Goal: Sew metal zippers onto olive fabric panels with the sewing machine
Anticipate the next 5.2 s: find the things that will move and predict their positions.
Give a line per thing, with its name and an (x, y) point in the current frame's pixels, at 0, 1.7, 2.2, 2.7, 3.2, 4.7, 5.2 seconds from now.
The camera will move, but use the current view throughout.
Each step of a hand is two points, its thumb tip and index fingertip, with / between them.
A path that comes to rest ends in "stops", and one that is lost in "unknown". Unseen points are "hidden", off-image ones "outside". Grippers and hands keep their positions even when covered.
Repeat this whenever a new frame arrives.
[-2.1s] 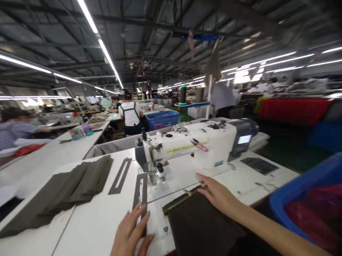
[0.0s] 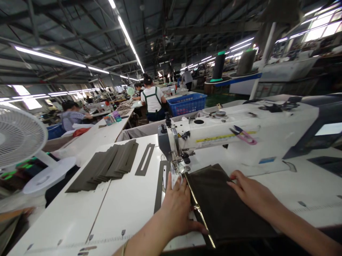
olive fabric panel with metal zipper: (222, 205) (212, 197) (211, 199) (214, 204) (211, 202) (211, 194) (209, 188)
olive slotted zipper facing strip: (162, 183) (169, 203) (171, 201) (187, 211) (186, 204) (189, 198) (183, 193)
left hand: (213, 233)/(194, 181) (164, 229)/(171, 213) (163, 207)/(171, 192) (174, 192)/(179, 185) (176, 194)/(183, 189) (174, 192)/(182, 187) (177, 186)/(181, 182)
right hand: (230, 178)/(232, 177) (194, 192)/(183, 180) (192, 187)/(182, 177) (190, 197)/(179, 184) (190, 194)/(180, 181) (189, 196)/(179, 179) (190, 191)/(178, 177)

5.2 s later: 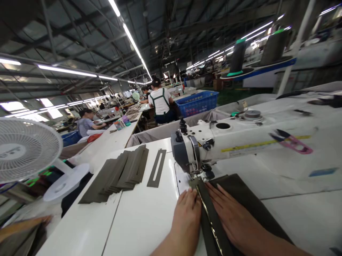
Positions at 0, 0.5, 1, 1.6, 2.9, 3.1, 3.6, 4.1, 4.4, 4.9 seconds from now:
olive fabric panel with metal zipper: (240, 210) (235, 195) (239, 199) (231, 192) (237, 199) (234, 191) (227, 183) (227, 181) (222, 181) (223, 181)
olive slotted zipper facing strip: (209, 219) (205, 206) (208, 214) (205, 204) (206, 200) (204, 196) (202, 187) (197, 187) (201, 188) (203, 189)
left hand: (197, 203)/(201, 198) (197, 194)/(200, 190) (197, 195)/(201, 190) (195, 188)/(199, 188) (202, 203)/(203, 199) (199, 197)/(202, 194) (195, 188)/(198, 188) (196, 197)/(199, 189) (194, 201)/(200, 192) (201, 200)/(205, 198)
right hand: (214, 210)/(198, 192) (212, 202)/(195, 185) (215, 200)/(197, 183) (211, 195)/(196, 181) (226, 236)/(209, 229) (220, 224)/(206, 222) (212, 203)/(200, 204) (203, 193)/(197, 190) (205, 183)/(202, 188) (203, 175)/(205, 182)

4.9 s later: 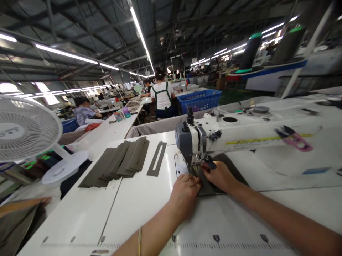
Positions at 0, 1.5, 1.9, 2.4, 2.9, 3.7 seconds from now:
olive fabric panel with metal zipper: (222, 173) (225, 173) (222, 170) (221, 169) (221, 166) (217, 165)
olive slotted zipper facing strip: (201, 179) (200, 177) (199, 175) (198, 174) (199, 172) (195, 171)
left hand: (199, 189)/(203, 187) (200, 191)/(204, 188) (199, 184)/(202, 183) (194, 187)/(199, 184) (194, 179)/(197, 180) (191, 175)/(194, 176)
right hand: (202, 167)/(203, 173) (209, 193)/(199, 191) (206, 187)/(199, 186) (209, 189)/(201, 190) (206, 183)/(200, 184) (202, 172)/(196, 172)

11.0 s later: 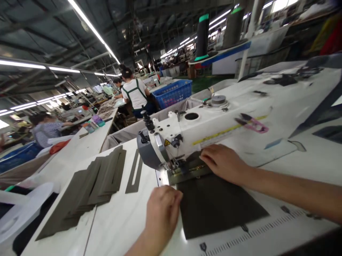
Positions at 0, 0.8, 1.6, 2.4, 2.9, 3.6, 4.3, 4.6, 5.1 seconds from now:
olive fabric panel with metal zipper: (214, 199) (211, 197) (208, 195) (207, 183) (191, 201) (192, 217) (192, 202) (207, 194) (214, 208)
olive slotted zipper facing strip: (192, 171) (200, 168) (198, 163) (196, 162) (190, 206) (194, 199) (184, 193) (194, 187) (188, 215)
left hand: (181, 194)/(184, 193) (175, 184)/(177, 183) (174, 179)/(175, 180) (170, 179)/(172, 181) (178, 213)/(181, 207) (184, 195)/(185, 192) (176, 188)/(183, 188) (169, 183)/(175, 186) (175, 206)/(182, 198)

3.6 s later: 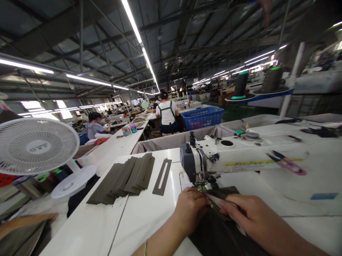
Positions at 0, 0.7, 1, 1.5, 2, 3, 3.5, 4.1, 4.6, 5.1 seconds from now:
olive fabric panel with metal zipper: (219, 226) (219, 214) (234, 217) (240, 235) (242, 234) (239, 230) (240, 232) (239, 225) (236, 216) (237, 214)
olive slotted zipper facing strip: (222, 212) (213, 204) (221, 206) (212, 228) (213, 230) (214, 231) (218, 233) (217, 227) (213, 221) (210, 215)
left hand: (210, 209)/(212, 206) (204, 199)/(210, 202) (198, 192)/(202, 197) (201, 214)/(208, 211) (202, 220)/(206, 208) (196, 214)/(201, 200) (203, 212)/(209, 207) (201, 209)/(209, 205) (198, 209)/(206, 202) (204, 214)/(209, 212)
right hand: (220, 202)/(232, 221) (207, 225)/(205, 230) (190, 222)/(188, 208) (238, 212)/(226, 200) (232, 188)/(225, 187) (212, 203)/(203, 192) (214, 201)/(203, 191) (211, 197)/(202, 190) outside/(213, 238) (230, 245)/(213, 241)

